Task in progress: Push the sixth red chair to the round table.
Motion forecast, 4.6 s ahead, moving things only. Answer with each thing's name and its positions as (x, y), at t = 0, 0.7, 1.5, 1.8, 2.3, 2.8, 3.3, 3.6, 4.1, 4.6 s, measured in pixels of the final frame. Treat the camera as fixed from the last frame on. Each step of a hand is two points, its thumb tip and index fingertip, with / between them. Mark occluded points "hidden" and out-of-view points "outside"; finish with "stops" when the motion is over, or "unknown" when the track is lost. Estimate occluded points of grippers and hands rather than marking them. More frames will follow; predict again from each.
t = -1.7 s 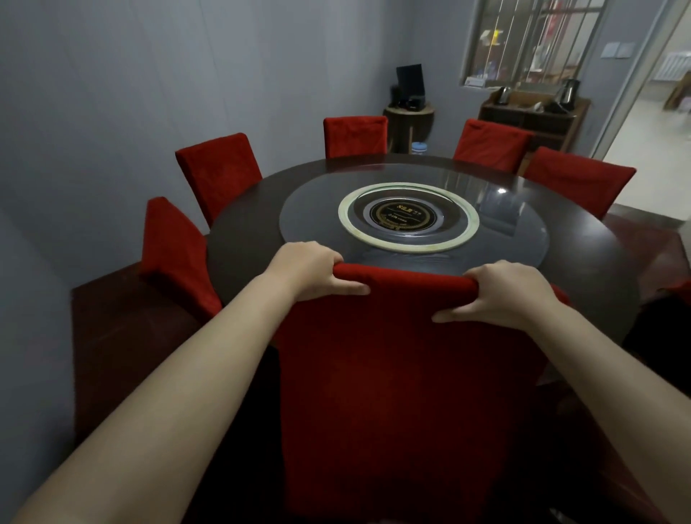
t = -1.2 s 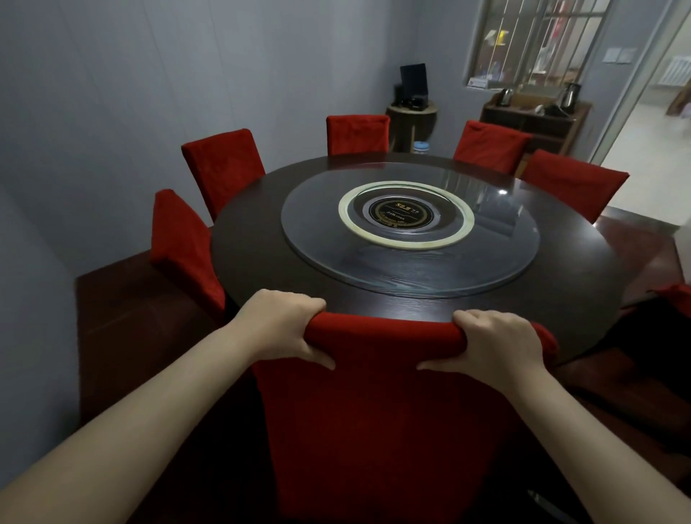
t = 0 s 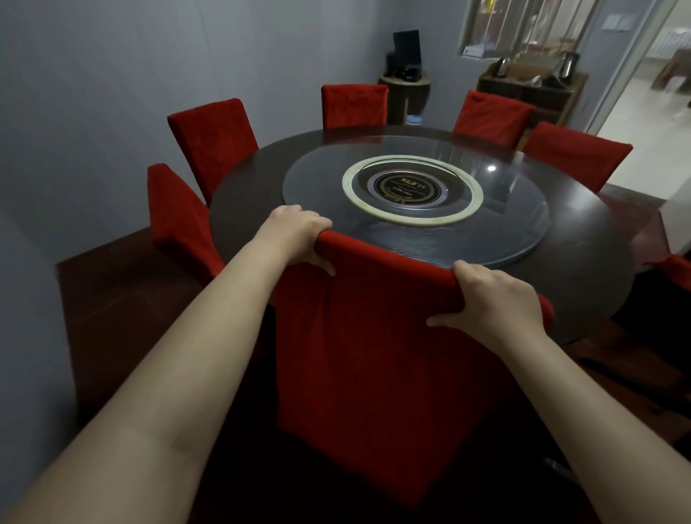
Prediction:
red covered dining chair: (383, 367) (371, 368) (332, 433) (317, 464) (255, 487) outside (202, 471) (256, 450) (222, 427) (194, 428)
left hand: (336, 279)/(318, 240) (334, 285)/(310, 246) (295, 340)/(272, 294) (278, 362)/(257, 312) (224, 381)/(221, 324) (191, 422)/(193, 362) (185, 361)/(190, 319) (242, 351)/(234, 301) (207, 333)/(207, 303) (166, 344)/(182, 313)
right hand: (422, 323)/(458, 289) (419, 334)/(457, 297) (394, 403)/(434, 363) (384, 434)/(422, 395) (311, 466)/(343, 431) outside/(318, 496) (255, 482)/(277, 450) (322, 428)/(355, 405) (269, 434)/(290, 405) (231, 454)/(246, 432)

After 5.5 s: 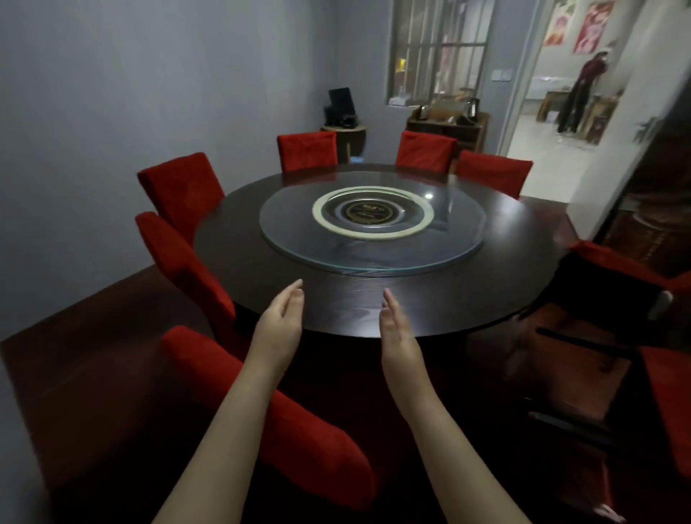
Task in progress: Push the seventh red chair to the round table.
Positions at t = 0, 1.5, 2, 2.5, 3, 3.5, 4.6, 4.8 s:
red covered dining chair: (664, 405) (664, 405) (664, 405) (664, 405) (664, 405) (664, 405) outside outside
left hand: (298, 291)/(301, 280) outside outside outside outside outside outside outside
right hand: (382, 310)/(382, 287) outside outside outside outside outside outside outside

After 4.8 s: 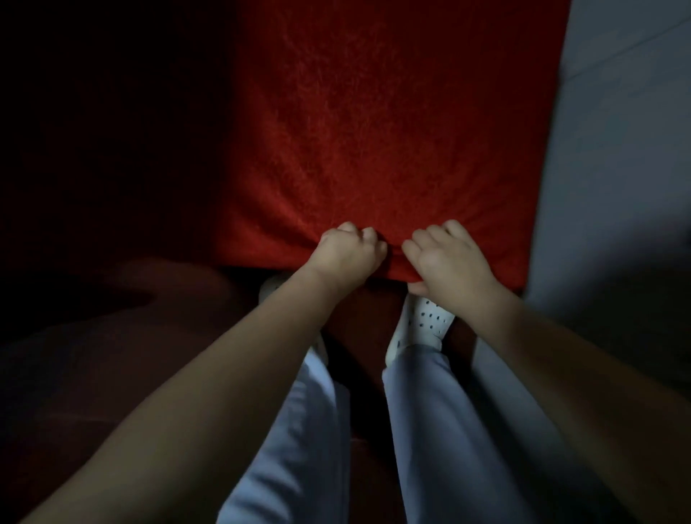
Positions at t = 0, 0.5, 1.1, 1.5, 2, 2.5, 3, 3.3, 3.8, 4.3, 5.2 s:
left hand: (364, 254)/(368, 234) (142, 197)/(181, 26) (168, 248)/(216, 90) (238, 202)/(283, 70) (164, 187)/outside unknown
right hand: (417, 290)/(423, 262) (469, 261)/(374, 54) (298, 295)/(296, 189) (381, 355)/(374, 226) unknown

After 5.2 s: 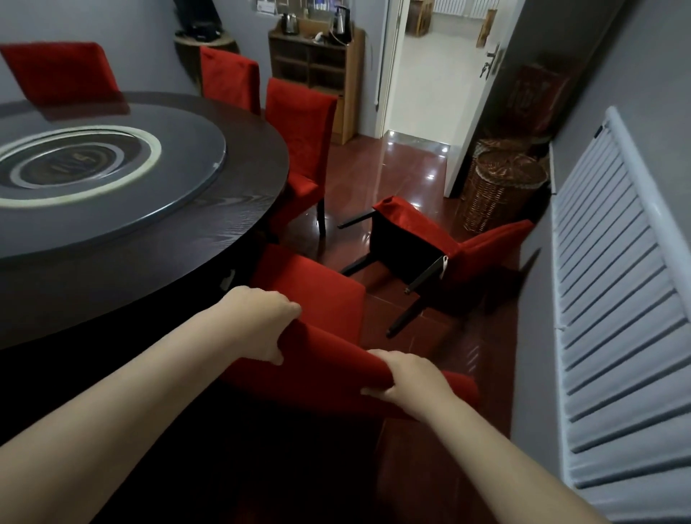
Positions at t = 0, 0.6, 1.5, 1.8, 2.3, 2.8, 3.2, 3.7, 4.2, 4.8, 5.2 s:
red covered dining chair: (324, 357) (311, 345) (304, 365) (291, 392) (254, 468) outside outside (151, 503) (150, 408) (156, 414) (145, 396)
left hand: (287, 363)/(296, 319) (271, 351)/(270, 320) (259, 391)/(243, 359) (243, 441)/(218, 413) outside outside outside outside (73, 439)/(47, 427) (65, 456)/(29, 422) (72, 430)/(53, 389)
right hand: (358, 389)/(360, 350) (382, 396)/(366, 358) (373, 386)/(353, 354) (362, 398)/(339, 364) (344, 458)/(316, 418) outside/(286, 482) outside/(279, 505) (251, 457)/(236, 419) (218, 366)/(213, 341) (225, 380)/(191, 334) (187, 364)/(208, 325)

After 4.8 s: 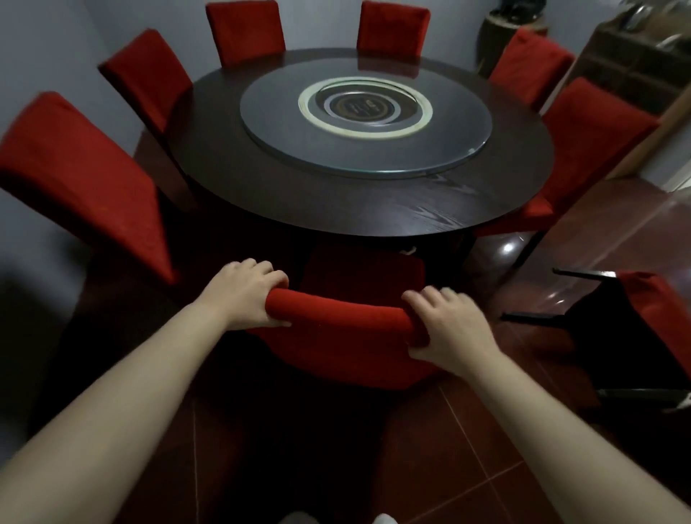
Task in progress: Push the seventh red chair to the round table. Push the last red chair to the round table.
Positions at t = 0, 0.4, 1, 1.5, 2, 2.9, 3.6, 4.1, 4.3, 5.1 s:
red covered dining chair: (351, 340) (358, 326) (382, 240) (382, 216) (380, 215) (386, 244) (395, 237) (393, 231) (391, 233) (423, 235)
left hand: (292, 325)/(285, 285) (305, 311)/(306, 274) (344, 184)/(334, 156) (353, 151)/(338, 130) (357, 160)/(344, 141) (354, 223)/(350, 205) (370, 215)/(354, 203) (363, 220)/(358, 204) (368, 214)/(357, 201) (483, 68)/(500, 85)
right hand: (410, 356)/(406, 298) (395, 322)/(423, 300) (422, 192)/(449, 171) (422, 153)/(432, 140) (425, 159)/(438, 152) (420, 221)/(441, 209) (436, 224)/(459, 205) (428, 217)/(450, 199) (428, 218)/(446, 198) (613, 140)/(604, 126)

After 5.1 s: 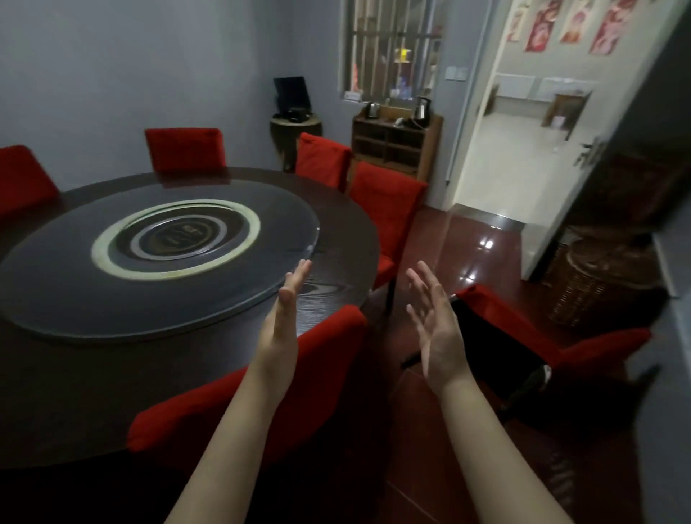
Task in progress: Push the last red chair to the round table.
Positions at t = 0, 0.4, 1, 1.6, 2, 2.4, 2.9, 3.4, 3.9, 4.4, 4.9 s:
red covered dining chair: (524, 351) (524, 351) (524, 351) (524, 351) (524, 351) (524, 351) (524, 351) (524, 351) (536, 355) (535, 350) (539, 339)
left hand: (289, 288)/(311, 259) (545, 265)/(538, 252) (650, 236)/(645, 231) (631, 218)/(630, 220) (666, 238)/(655, 240) (643, 257)/(629, 258) (603, 311)/(585, 301) (587, 349)/(560, 335) (594, 354)/(571, 339) (589, 346)/(571, 338) (602, 330)/(584, 322)
right hand: (430, 283)/(414, 263) (684, 316)/(653, 294) outside outside outside (686, 260)/(671, 261) (610, 309)/(604, 298) (590, 350)/(572, 330) (598, 353)/(576, 331) (606, 337)/(593, 330) (606, 324)/(590, 316)

